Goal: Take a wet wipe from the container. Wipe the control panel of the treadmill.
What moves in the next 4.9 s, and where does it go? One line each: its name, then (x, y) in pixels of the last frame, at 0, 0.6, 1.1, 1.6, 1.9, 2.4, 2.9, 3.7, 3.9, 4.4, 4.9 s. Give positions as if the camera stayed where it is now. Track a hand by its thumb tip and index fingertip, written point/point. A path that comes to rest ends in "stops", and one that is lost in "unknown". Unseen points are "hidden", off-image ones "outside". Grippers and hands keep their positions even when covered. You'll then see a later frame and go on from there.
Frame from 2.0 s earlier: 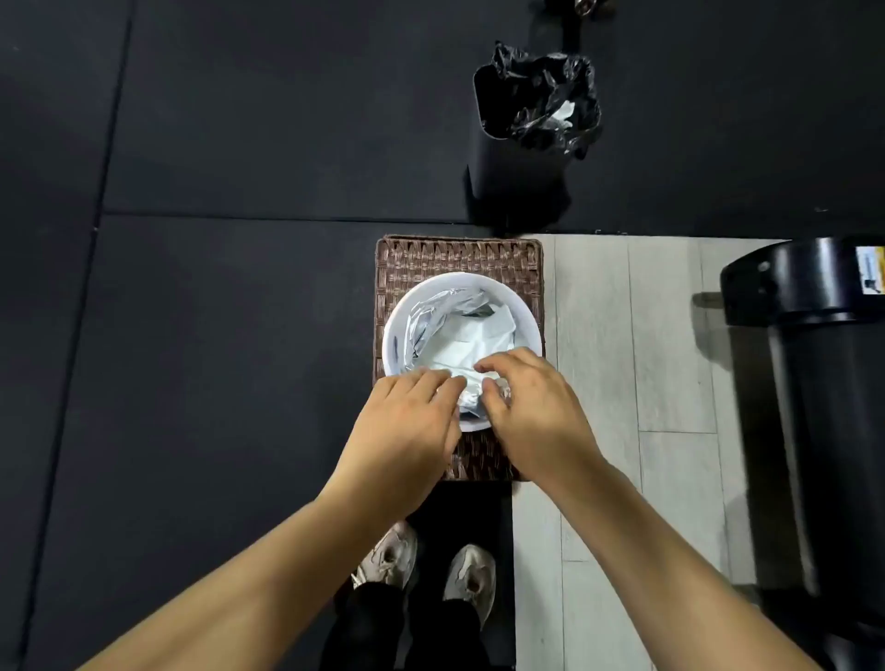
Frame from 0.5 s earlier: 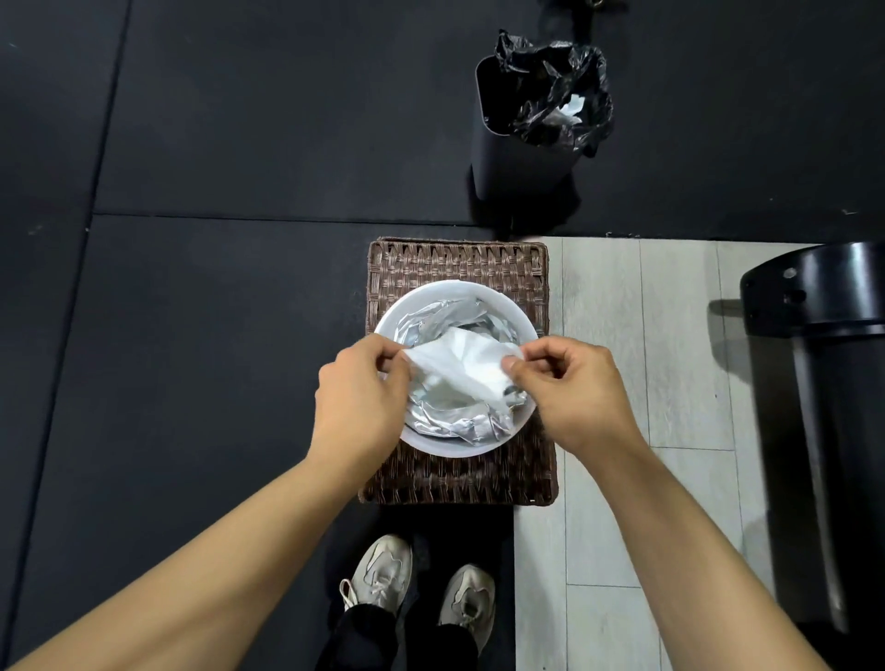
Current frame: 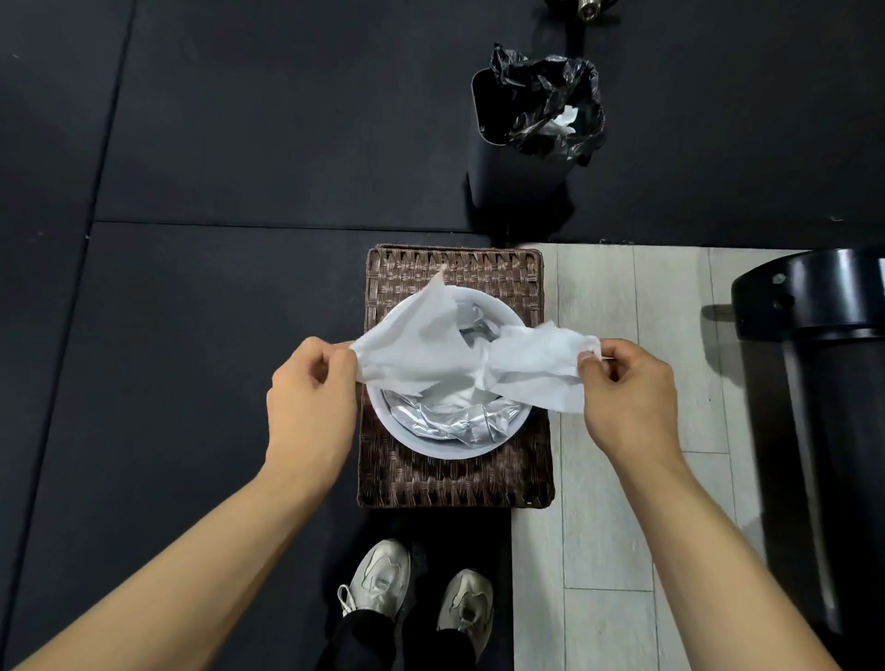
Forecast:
white wet wipe: (477, 360) (474, 377) (472, 375) (638, 374) (547, 358) (458, 397) (691, 615) hidden hidden hidden hidden
left hand: (339, 361)/(345, 382) (462, 389)/(472, 358) (424, 359)/(405, 375) (372, 358)/(372, 376) (406, 351)/(398, 359) (449, 395)/(441, 402) (367, 459)/(379, 303) unknown
right hand: (592, 350)/(581, 351) (502, 362)/(508, 367) (585, 353)/(565, 347) (671, 360)/(652, 345) (590, 347)/(585, 338) (469, 399)/(454, 339) (828, 535)/(798, 520) unknown

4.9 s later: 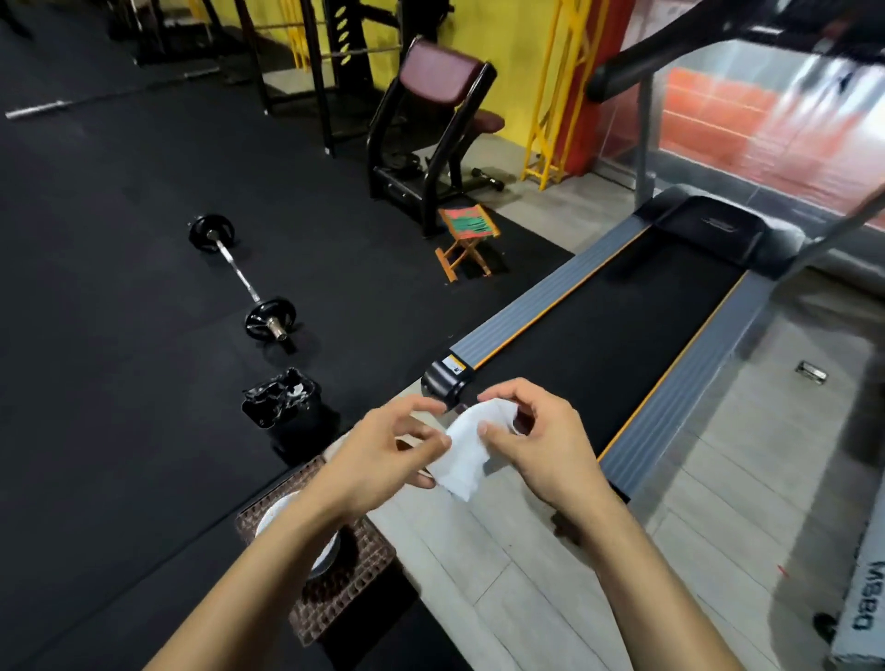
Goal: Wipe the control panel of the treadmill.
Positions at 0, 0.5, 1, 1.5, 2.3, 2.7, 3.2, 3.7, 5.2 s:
white wet wipe: (470, 445) (837, 477) outside outside outside outside outside outside outside
left hand: (446, 435)/(450, 417) (803, 459)/(806, 461) outside outside outside outside outside outside outside
right hand: (485, 429)/(480, 403) (845, 517)/(848, 458) outside outside outside outside outside outside outside

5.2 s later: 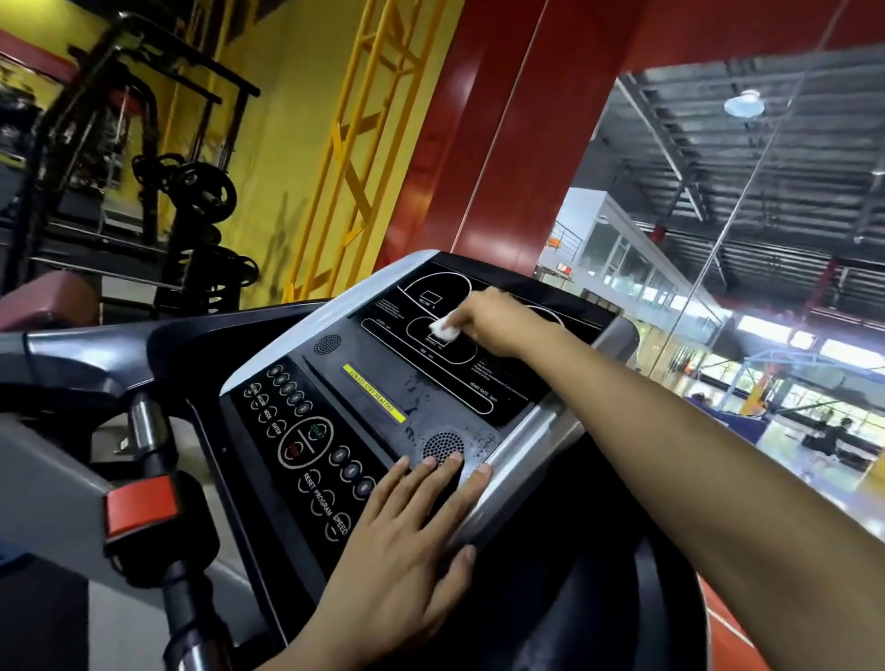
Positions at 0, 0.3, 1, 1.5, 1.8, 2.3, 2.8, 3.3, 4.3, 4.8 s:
white wet wipe: (445, 329) (504, 282) (474, 339) (461, 371) (550, 309) (560, 337) (538, 373) (438, 377) (421, 416) (483, 402)
left hand: (467, 550)/(482, 470) (467, 555)/(483, 470) (466, 547)/(478, 468) (461, 549)/(478, 472) (459, 548)/(478, 471) (459, 548)/(477, 472) (460, 548)/(475, 476) (410, 588)/(422, 507) (388, 620)/(396, 517) (385, 618)/(395, 516)
right hand: (475, 332)/(450, 333) (534, 298)/(515, 298) (510, 342)/(479, 345) (496, 368)/(464, 370) (591, 331)/(557, 317) (594, 357)/(564, 342) (566, 374)/(540, 375) (460, 383)/(440, 381) (442, 430)/(414, 429) (504, 422)/(470, 414)

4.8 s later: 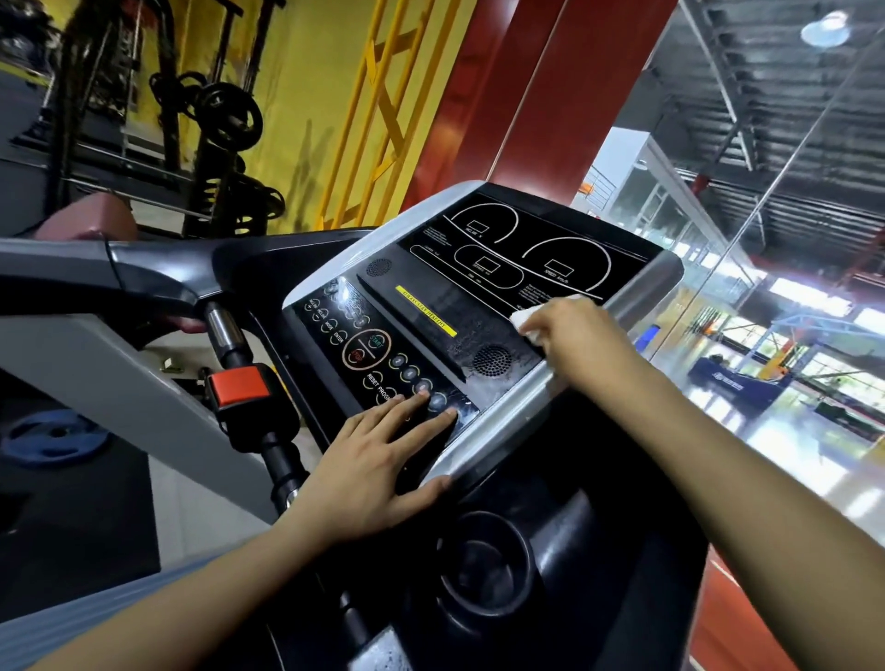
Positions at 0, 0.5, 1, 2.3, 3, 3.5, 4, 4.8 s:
white wet wipe: (530, 321) (532, 339) (467, 398) (415, 344) (409, 336) (393, 373) (347, 369) (383, 444)
left hand: (449, 478)/(454, 406) (451, 481)/(452, 410) (450, 484)/(402, 410) (378, 484)/(343, 393) (376, 481)/(343, 395) (374, 480)/(343, 401) (363, 473)/(332, 402) (335, 467)/(326, 412)
right hand: (548, 340)/(516, 332) (538, 351)/(516, 350) (460, 419)/(454, 404) (426, 357)/(419, 356) (429, 329)/(418, 322) (417, 365)/(398, 356) (350, 409)/(325, 398) (392, 506)/(374, 507)

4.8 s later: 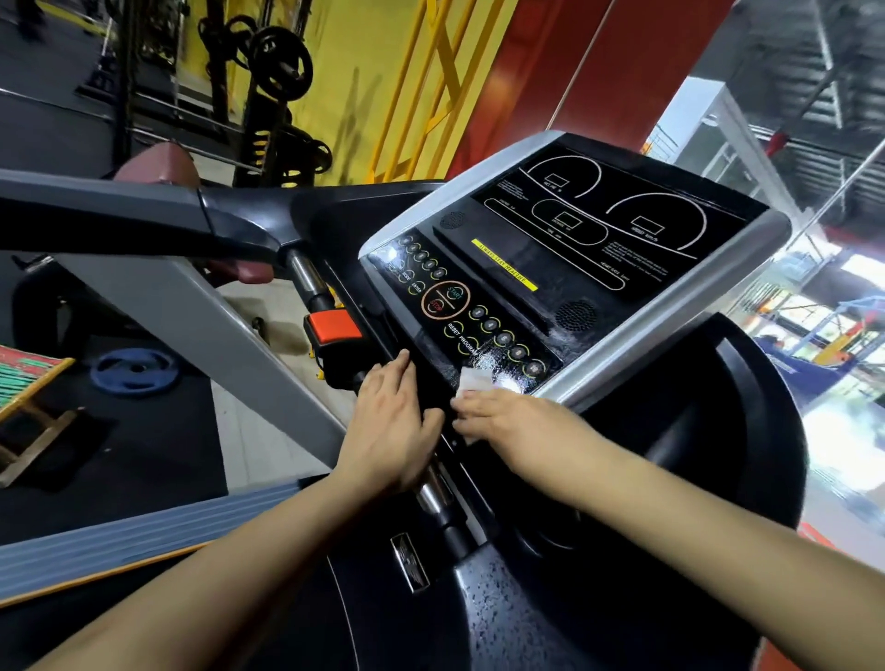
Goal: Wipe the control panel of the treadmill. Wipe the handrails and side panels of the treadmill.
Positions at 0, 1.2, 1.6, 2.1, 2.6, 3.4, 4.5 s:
white wet wipe: (473, 387) (595, 337) (585, 351) (649, 305) (706, 282) (596, 398) (775, 233)
left hand: (433, 403)/(413, 355) (516, 479)/(527, 418) (561, 453)/(545, 414) (636, 387)/(621, 355) (603, 383)/(625, 368) (535, 414)/(565, 398) (752, 328)/(760, 273)
right hand: (484, 443)/(462, 444) (591, 381)/(569, 373) (580, 402)/(560, 395) (638, 341)/(618, 338) (695, 334)/(668, 324) (612, 389)/(600, 371) (793, 241)/(782, 212)

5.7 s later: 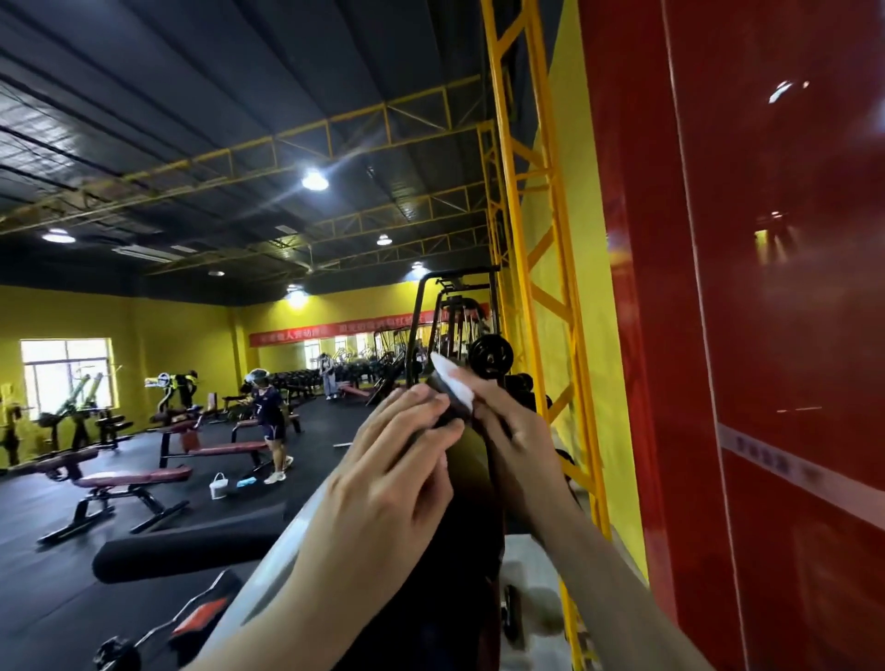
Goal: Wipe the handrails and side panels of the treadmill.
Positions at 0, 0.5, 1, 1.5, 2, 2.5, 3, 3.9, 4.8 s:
white wet wipe: (452, 380) (461, 358) (457, 362) (474, 364) (429, 378) (457, 484) (466, 428) (490, 456) (511, 532)
left hand: (439, 452)/(454, 422) (453, 442)/(456, 427) (449, 439)/(453, 424) (437, 481)/(416, 414) (396, 526)/(390, 448) (452, 498)/(459, 430) (457, 490)/(467, 424) (464, 498)/(458, 445) (491, 528)/(486, 485)
right hand: (473, 400)/(454, 371) (471, 367)/(458, 358) (476, 379)/(457, 359) (486, 378)/(468, 358) (444, 412)/(429, 380) (469, 511)/(443, 480) (476, 442)/(458, 443) (502, 475)/(483, 456) (515, 568)/(512, 523)

